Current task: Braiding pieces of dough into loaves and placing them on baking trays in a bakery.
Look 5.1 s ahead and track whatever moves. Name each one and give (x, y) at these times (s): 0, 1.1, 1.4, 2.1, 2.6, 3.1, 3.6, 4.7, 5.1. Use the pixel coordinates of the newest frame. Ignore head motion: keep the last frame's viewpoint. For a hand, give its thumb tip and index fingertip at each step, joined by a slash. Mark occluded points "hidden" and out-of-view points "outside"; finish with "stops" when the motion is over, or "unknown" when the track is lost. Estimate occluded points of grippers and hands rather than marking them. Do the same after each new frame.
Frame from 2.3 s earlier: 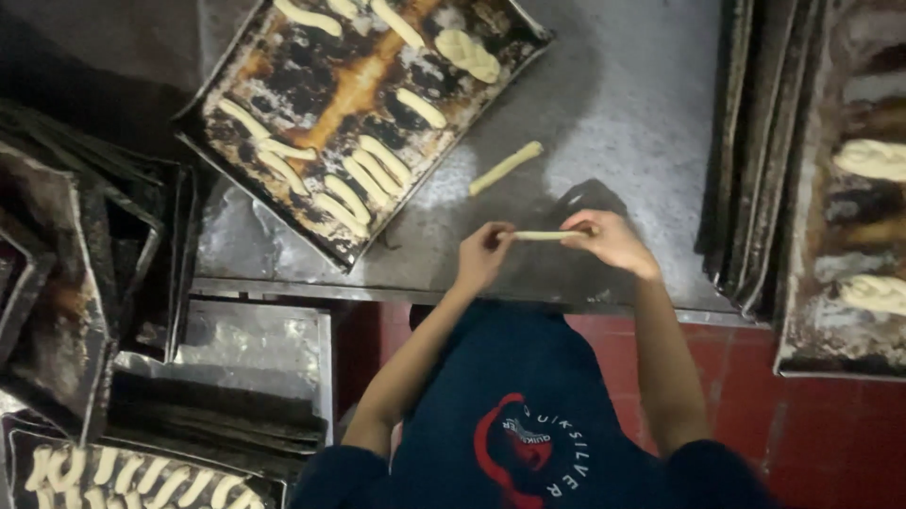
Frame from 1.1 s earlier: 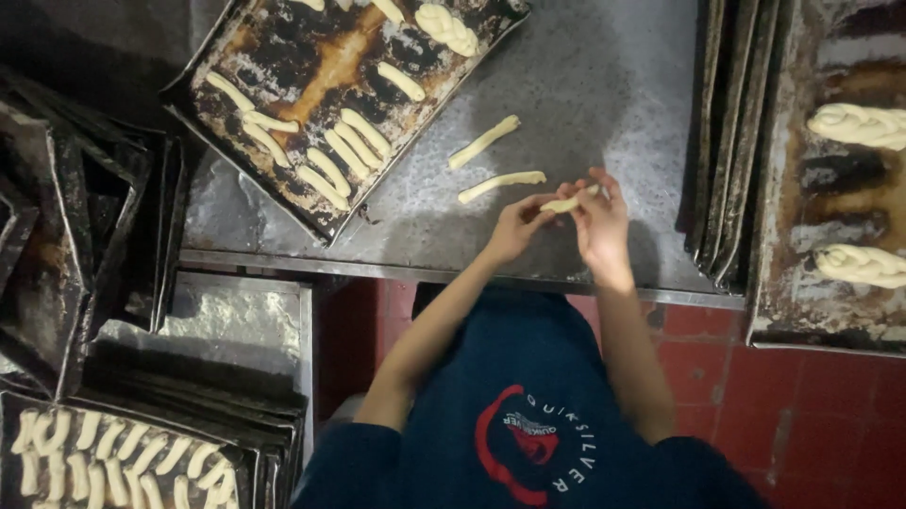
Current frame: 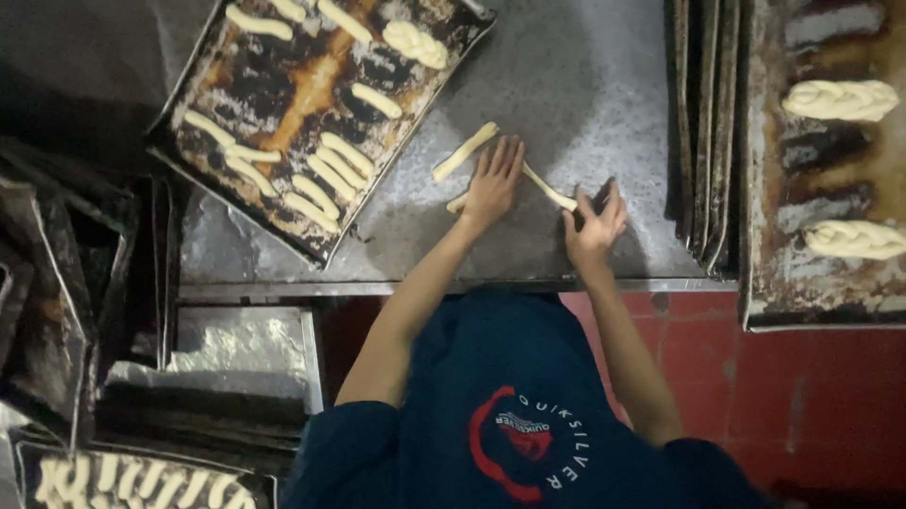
braided dough loaf: hidden (504, 200) (508, 192) (522, 197) (524, 196) (521, 192) (532, 197) outside outside
dough strip: (457, 204) (489, 235) hidden hidden hidden hidden hidden hidden hidden
left hand: (515, 178)/(523, 145) (511, 235)/(488, 223) (460, 212)/(458, 195) (503, 228)/(494, 205) (539, 229)/(539, 216) (521, 230)/(526, 221) (522, 190)/(544, 169) (809, 2)/outside (793, 8)/outside
right hand: (565, 212)/(577, 193) (474, 144)/(494, 100) (556, 215)/(560, 176) (570, 171)/(575, 170) (554, 203)/(555, 195) (544, 218)/(542, 210) (530, 211)/(530, 201) outside outside

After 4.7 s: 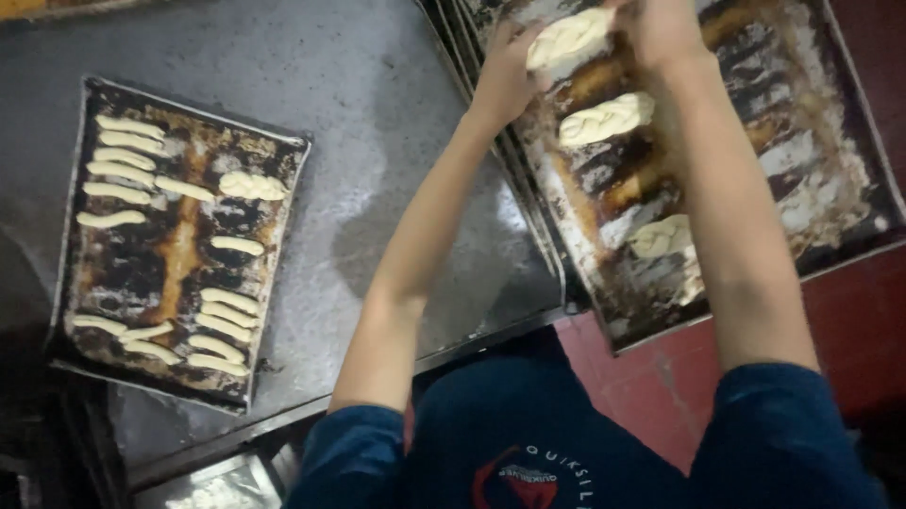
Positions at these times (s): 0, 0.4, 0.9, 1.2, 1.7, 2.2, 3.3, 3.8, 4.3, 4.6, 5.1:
braided dough loaf: (569, 38) (567, 44) (536, 42) (514, 44) (516, 49) (517, 53) (545, 51) stops
braided dough loaf: (664, 236) (664, 236) (664, 236) (664, 236) hidden hidden (664, 239) (638, 261) stops
left hand: (548, 66)/(541, 19) (541, 72)/(533, 45) (545, 105)/(500, 32) (474, 137)/(439, 93) (248, 298)/(243, 288) (353, 217)/(353, 196) (657, 274)/(652, 236) (595, 304)/(587, 265) (230, 325)/(212, 328) (223, 317)/(211, 320) (137, 355)/(133, 349)
right hand: (616, 27)/(611, 20) (594, 33)/(596, 38) (594, 27)/(596, 23) unknown

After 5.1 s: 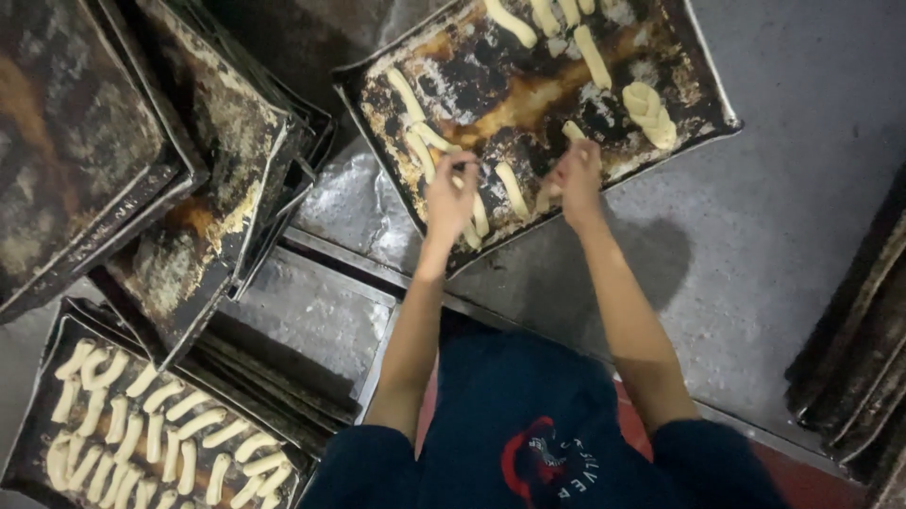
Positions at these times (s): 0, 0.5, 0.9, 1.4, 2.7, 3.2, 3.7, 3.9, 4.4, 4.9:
dough strip: (548, 192) (656, 290) (667, 308) (653, 228) stops
dough strip: (433, 139) (468, 147) (634, 322) (556, 274) (700, 263) stops
dough strip: hidden hidden hidden (618, 336) (595, 274) (527, 205) (565, 223) (570, 223) (585, 229) (682, 288)
dough strip: (511, 189) (511, 189) (511, 189) (511, 189) (511, 189) (511, 189) (511, 189) (525, 205) (523, 196) (617, 274)
left hand: (470, 164)/(468, 156) (474, 160)/(464, 139) (653, 339)/(655, 308) (608, 249)/(585, 232) (569, 279)/(564, 266) (429, 98)/(385, 89) (473, 125)/(445, 110) (536, 166)/(527, 146) (537, 183)/(528, 178) (671, 296)/(640, 226)
right hand: (571, 148)/(568, 148) (668, 278)/(688, 250) (679, 299)/(708, 277) (702, 237)/(720, 226) (604, 257)/(609, 247) (527, 192)/(528, 157) (564, 209)/(570, 188) (571, 208)/(576, 189) (583, 215)/(587, 200) (673, 279)/(674, 253)

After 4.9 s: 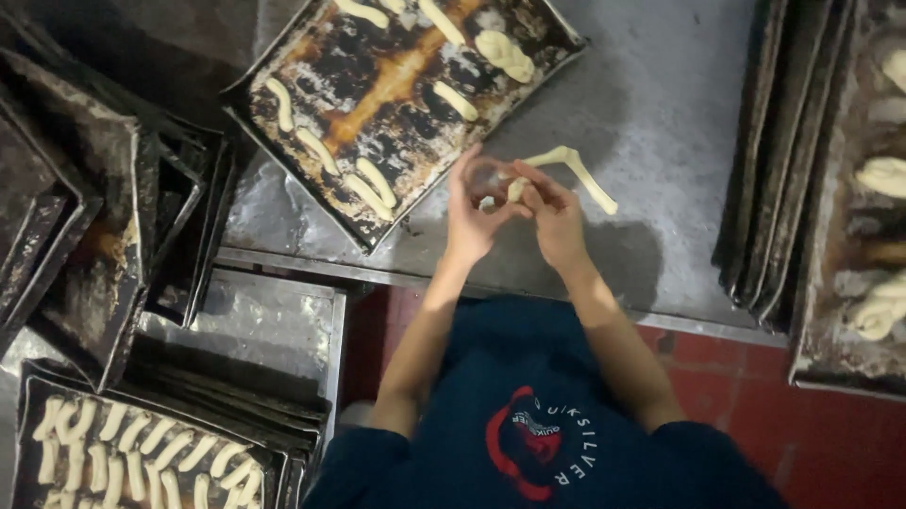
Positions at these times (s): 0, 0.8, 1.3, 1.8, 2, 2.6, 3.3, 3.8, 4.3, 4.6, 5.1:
dough strip: (517, 189) (545, 239) (535, 235) (547, 234) hidden hidden hidden hidden hidden hidden hidden
left hand: (526, 204)/(472, 147) (533, 252)/(529, 243) (544, 243)/(535, 209) (544, 261)/(532, 226) (538, 225)/(526, 188) (531, 244)/(527, 233) (504, 185)/(504, 160) (504, 222)/(500, 210) (538, 184)/(530, 181) (576, 229)/(572, 207) (556, 228)/(560, 215)
right hand: (520, 187)/(516, 165) (559, 206)/(563, 188) (556, 224)/(554, 204) (557, 231)/(555, 217) (532, 203)/(539, 171) (566, 179)/(565, 173) (570, 206)/(591, 166) (623, 205)/(627, 197) (578, 205)/(581, 187) (592, 197)/(604, 188) (583, 216)/(590, 202)

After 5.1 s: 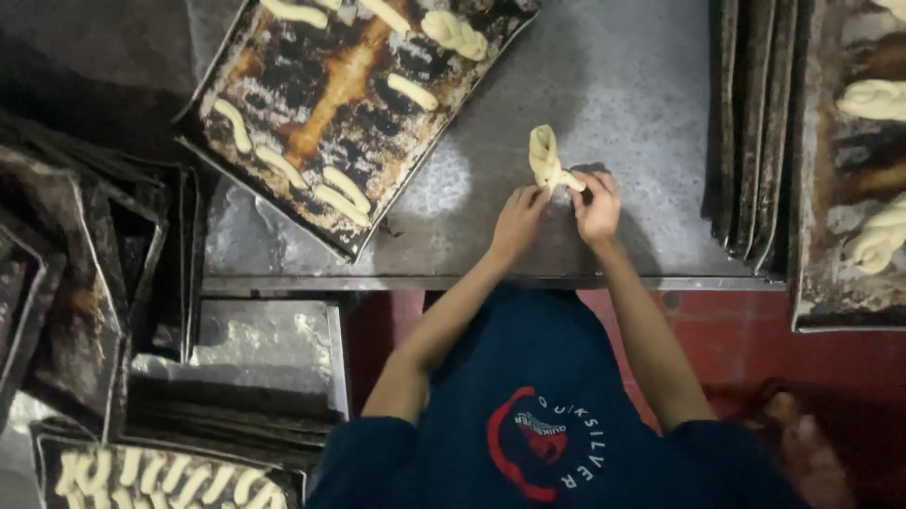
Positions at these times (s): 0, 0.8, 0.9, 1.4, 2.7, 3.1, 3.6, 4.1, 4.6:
braided dough loaf: (545, 158) (529, 164) (485, 155) (395, 116) hidden (388, 109) stops
dough strip: (385, 13) (385, 13) (385, 13) (385, 13) (385, 1) outside (350, 165) (627, 162) (695, 159)
dough strip: (412, 92) (412, 92) (412, 92) (412, 92) (412, 92) (410, 59) (326, 188) (502, 170) (501, 159)
dough strip: (347, 188) (347, 188) (347, 188) (347, 188) (347, 188) (347, 188) (359, 196) (485, 222) (485, 222)
dough strip: (341, 205) (341, 205) (341, 205) (341, 205) (341, 205) (341, 205) (359, 211) hidden hidden
left hand: (545, 205)/(547, 190) (510, 164)/(524, 147) (463, 152)/(476, 131) (374, 113)/(381, 88) (404, 83)/(389, 79) (420, 70)/(404, 64) (342, 185)/(315, 184) (484, 168)/(477, 158) (473, 166)/(469, 160)
right hand: (571, 187)/(575, 172) (537, 185)/(555, 169) (500, 174)/(518, 150) (421, 142)/(418, 120) outside outside (344, 172)/(344, 159) (605, 175)/(627, 150) (535, 154)/(533, 130)

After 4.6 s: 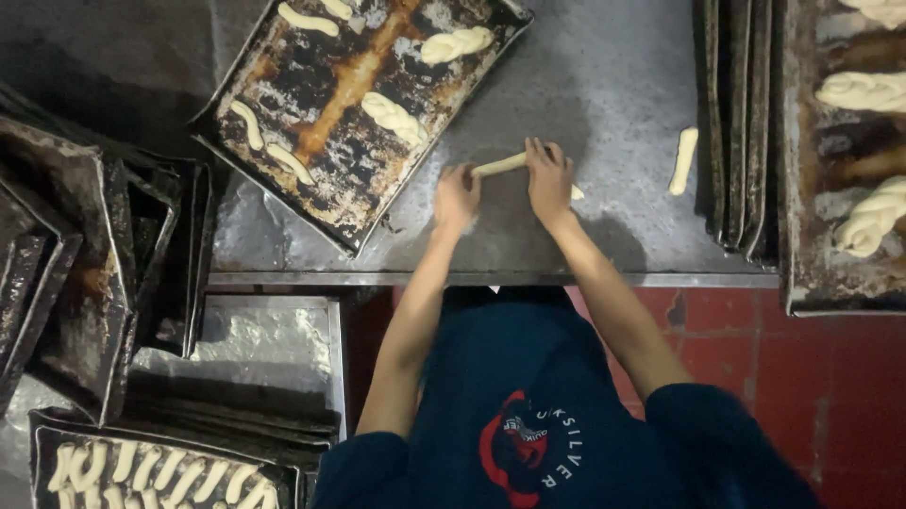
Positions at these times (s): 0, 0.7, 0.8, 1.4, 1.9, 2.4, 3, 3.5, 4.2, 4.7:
braided dough loaf: hidden hidden hidden (528, 179) (527, 176) (534, 183) (540, 184) (541, 190) (547, 201) (349, 192)
dough strip: (575, 192) (574, 173) (576, 177) hidden hidden hidden hidden hidden hidden hidden
left hand: (474, 173)/(470, 167) (551, 175)/(533, 146) (534, 168)/(532, 149) (512, 226)/(506, 221) (466, 187)/(460, 162) (539, 223)/(523, 203) (567, 221)/(564, 206) (542, 231)/(545, 220) (532, 187)/(545, 176) (358, 208)/(336, 213)
right hand: (532, 162)/(530, 140) (587, 201)/(600, 172) (559, 215)/(583, 175) (528, 156)/(533, 142) (577, 197)/(584, 167) (598, 191)/(602, 180) (578, 195)/(583, 185) (564, 216)/(560, 213) (554, 210)/(558, 204) (354, 170)/(354, 166)

